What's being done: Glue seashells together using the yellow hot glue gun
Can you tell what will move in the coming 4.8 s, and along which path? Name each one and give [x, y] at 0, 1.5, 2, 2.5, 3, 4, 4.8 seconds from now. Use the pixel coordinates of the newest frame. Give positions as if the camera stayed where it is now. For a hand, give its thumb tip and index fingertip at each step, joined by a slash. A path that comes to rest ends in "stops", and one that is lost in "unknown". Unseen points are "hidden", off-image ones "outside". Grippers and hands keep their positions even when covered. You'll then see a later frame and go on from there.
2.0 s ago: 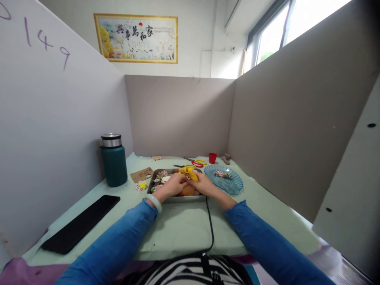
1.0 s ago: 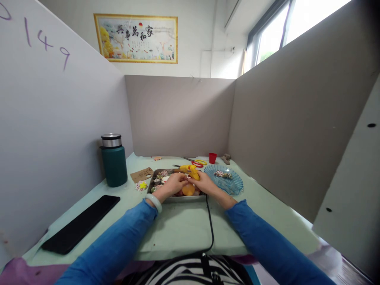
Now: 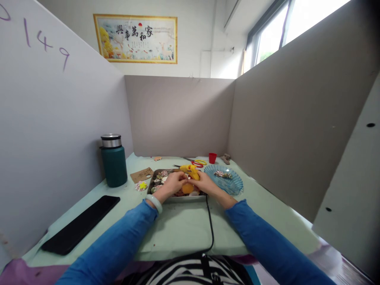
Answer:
orange seashell craft piece: [188, 187] [188, 190] [188, 186] [188, 187] [189, 188] [182, 181] [181, 181]
left hand: [187, 180]/[188, 181] [190, 183]/[188, 184] [190, 178]/[188, 180] [190, 180]/[187, 182] [191, 181]/[188, 182] [181, 175]/[181, 177] [179, 175]/[177, 175]

